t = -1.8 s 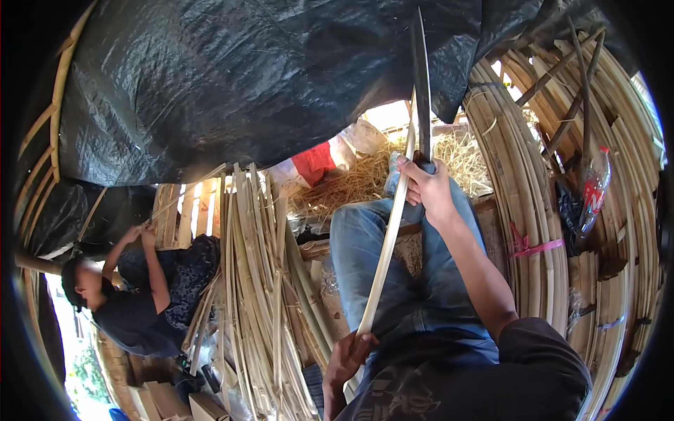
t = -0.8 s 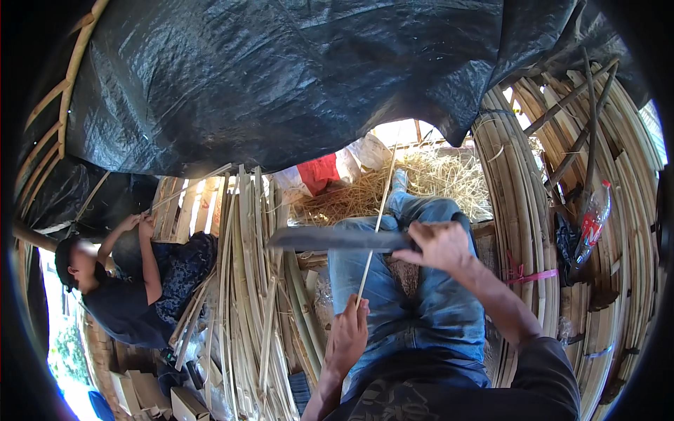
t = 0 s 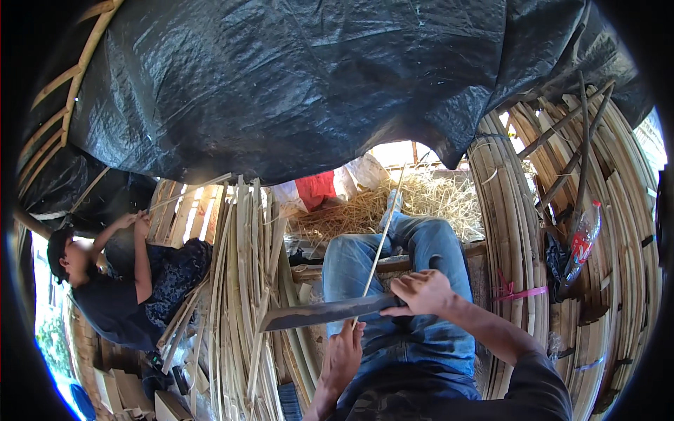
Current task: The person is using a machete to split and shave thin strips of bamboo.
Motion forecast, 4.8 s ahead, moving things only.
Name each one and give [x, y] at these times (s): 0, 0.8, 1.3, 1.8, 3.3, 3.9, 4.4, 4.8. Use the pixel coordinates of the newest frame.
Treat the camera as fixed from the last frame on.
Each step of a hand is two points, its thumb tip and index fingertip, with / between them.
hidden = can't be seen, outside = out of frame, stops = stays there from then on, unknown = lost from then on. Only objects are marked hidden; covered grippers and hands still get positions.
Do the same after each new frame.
long dark machete: [342, 310] [389, 240] [447, 184] [413, 207] [348, 270] [362, 247] [359, 259] [366, 241]
thin pale bamboo strip: [374, 268] [379, 280] [366, 283] [364, 261] [375, 257] [384, 264] stops
left hand: [362, 326]/[357, 325] [359, 340]/[354, 342] [346, 352]/[344, 358] [344, 335]/[356, 357] [362, 316]/[369, 335] [360, 333]/[361, 355] [358, 340]/[358, 362] [355, 341]/[356, 362]
right hand: [382, 311]/[405, 289] [420, 269]/[440, 254] [464, 217]/[475, 231] [434, 253]/[438, 266] [395, 288]/[415, 269] [408, 273]/[426, 256] [414, 268]/[431, 255] [414, 264]/[429, 251]

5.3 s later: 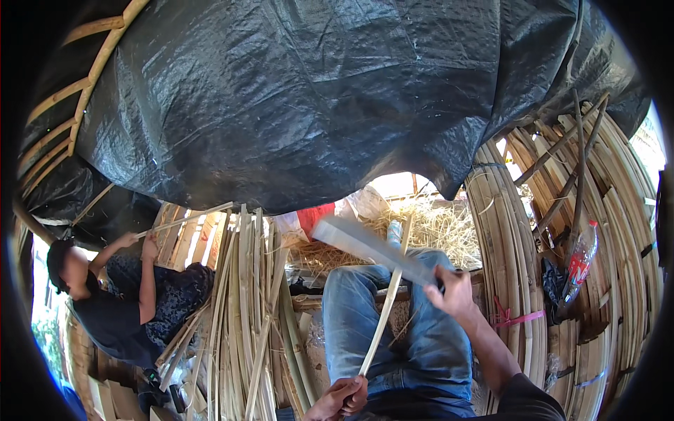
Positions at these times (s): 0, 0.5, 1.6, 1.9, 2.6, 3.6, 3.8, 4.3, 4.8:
long dark machete: [381, 250] [459, 217] [472, 258] [481, 277] [476, 284] [450, 274] [460, 274] [453, 269] [452, 273]
thin pale bamboo strip: [386, 305] [355, 288] [329, 295] [322, 300] [333, 300] [330, 296] [331, 300] [329, 294] [329, 295]
left hand: [354, 373]/[348, 396] [347, 349]/[354, 362] [340, 348]/[326, 341] [333, 357]/[324, 353] [340, 351]/[329, 347] [351, 353]/[328, 344] stops
right hand: [421, 282]/[437, 274] [457, 256]/[458, 271] [471, 285]/[467, 285] [485, 303]/[484, 300] [486, 314]/[491, 294] [460, 318]/[468, 297] [461, 318]/[471, 299] [459, 316]/[469, 296] [457, 314]/[468, 295]

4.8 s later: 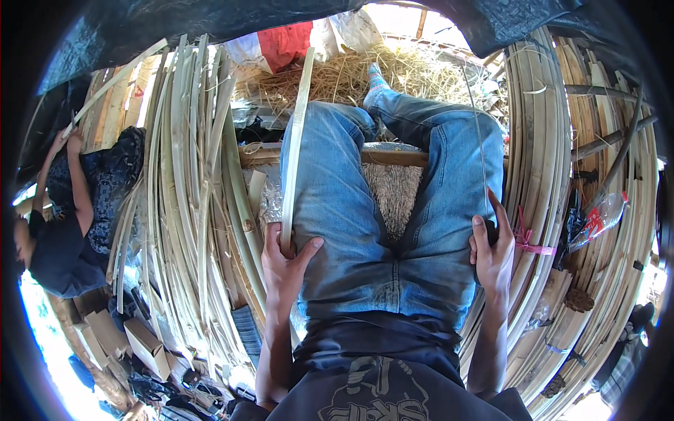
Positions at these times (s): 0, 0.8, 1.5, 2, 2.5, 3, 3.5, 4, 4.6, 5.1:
long dark machete: [480, 156] [457, 153] [280, 182] [287, 208] [281, 203] [310, 149] [302, 190] [393, 98] [348, 123] [308, 183]
thin pale bamboo strip: [295, 147] [304, 138] [327, 126] [323, 129] [354, 147] [363, 154] [357, 161] [361, 162] [364, 174] [382, 151]
left hand: [319, 238]/[292, 223] [326, 231]/[297, 223] [313, 219]/[324, 227] [316, 226]/[315, 222] [328, 232]/[321, 235] [333, 239]/[326, 240] [324, 252]/[320, 256] [326, 250]/[335, 273] [328, 273]/[330, 287] [343, 257]/[351, 277]
right hand: [477, 216]/[490, 193] [459, 220]/[474, 190] [350, 224]/[370, 208] [340, 235]/[364, 211] [341, 222]/[373, 205] [358, 192]/[393, 179] [364, 196]/[397, 177] [431, 162]/[438, 167] [408, 172]/[437, 162] [392, 226]/[411, 211]

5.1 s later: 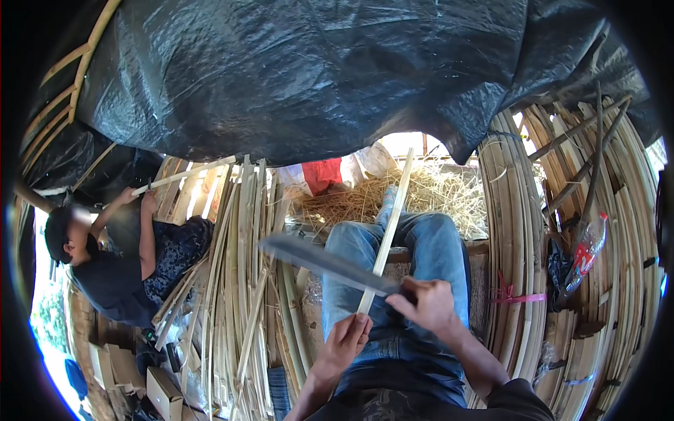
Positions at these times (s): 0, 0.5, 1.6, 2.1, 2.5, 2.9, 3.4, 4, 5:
long dark machete: [339, 268] [401, 199] [378, 239] [396, 215] [323, 294] [379, 227] [364, 260] [346, 267] [353, 266]
thin pale bamboo strip: [384, 247] [369, 255] [383, 263] [378, 252] [396, 241] [385, 256] [386, 248] [395, 246] [393, 251]
left hand: [361, 317]/[367, 333] [351, 330]/[356, 347] [355, 332]/[358, 349] [359, 313]/[363, 332] [368, 318]/[369, 321] [360, 324]/[362, 336] [363, 320]/[366, 337] [362, 327]/[362, 342] [358, 331]/[358, 348]
right hand: [393, 293]/[408, 286] [424, 239]/[440, 241] [418, 256]/[436, 249] [431, 261]/[434, 273] [370, 318]/[395, 305] [416, 261]/[439, 256] [404, 278]/[428, 270] [396, 287]/[420, 276] [403, 286]/[426, 273]

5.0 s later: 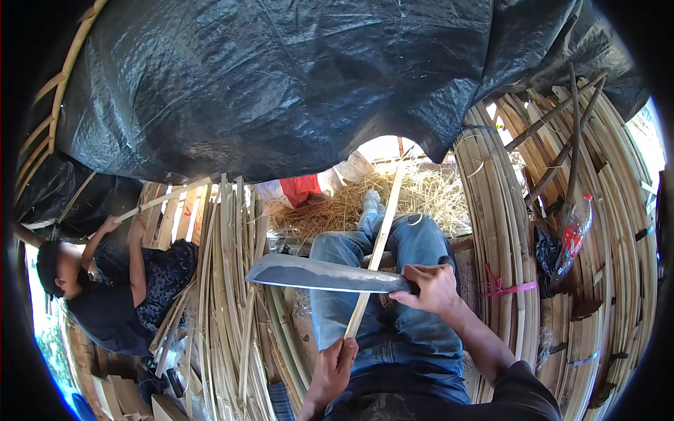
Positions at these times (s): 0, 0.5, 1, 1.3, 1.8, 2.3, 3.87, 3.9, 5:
long dark machete: [337, 277] [348, 255] [337, 263] [352, 232] [338, 275] [343, 263] [349, 251] [348, 253] [381, 203]
thin pale bamboo strip: [376, 258] [377, 260] [381, 260] [381, 267] [378, 265] [376, 262] [366, 266] [364, 268] [329, 261]
left hand: [350, 341]/[352, 357] [349, 343]/[353, 359] [351, 343]/[352, 357] [351, 343]/[352, 354] [352, 338]/[352, 347] [351, 338]/[350, 348] [347, 342]/[349, 353] [347, 341]/[349, 353] [331, 329]/[340, 346]
right hand: [390, 292]/[412, 275] [390, 286]/[413, 271] [391, 280]/[412, 268] [396, 266]/[414, 261] [382, 295]/[403, 281] [381, 289]/[404, 276] [390, 277]/[411, 264] [388, 280]/[409, 266] [403, 223]/[420, 222]

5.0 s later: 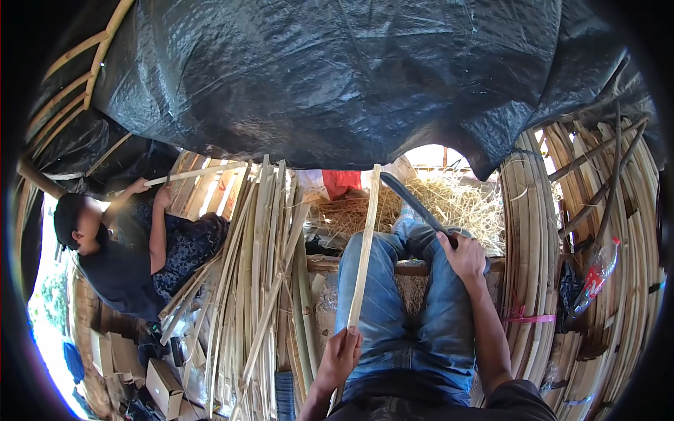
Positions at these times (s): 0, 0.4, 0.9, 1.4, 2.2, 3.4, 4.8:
long dark machete: [421, 210] [430, 187] [352, 282] [483, 199] [460, 169] [327, 289] [431, 214]
thin pale bamboo strip: [364, 261] [370, 255] [399, 258] [391, 268] [418, 268] [406, 233] [390, 264]
left hand: [354, 329]/[359, 346] [352, 328]/[358, 348] [367, 336]/[369, 356] [363, 338]/[367, 358] [370, 331]/[386, 328] [367, 320]/[364, 314] [349, 353]/[344, 355]
right hand: [440, 235]/[455, 236] [453, 232]/[456, 241] [401, 287]/[423, 272] [489, 238]/[474, 252] [421, 245]/[429, 256] [370, 316]/[396, 307] [455, 244]/[473, 243]

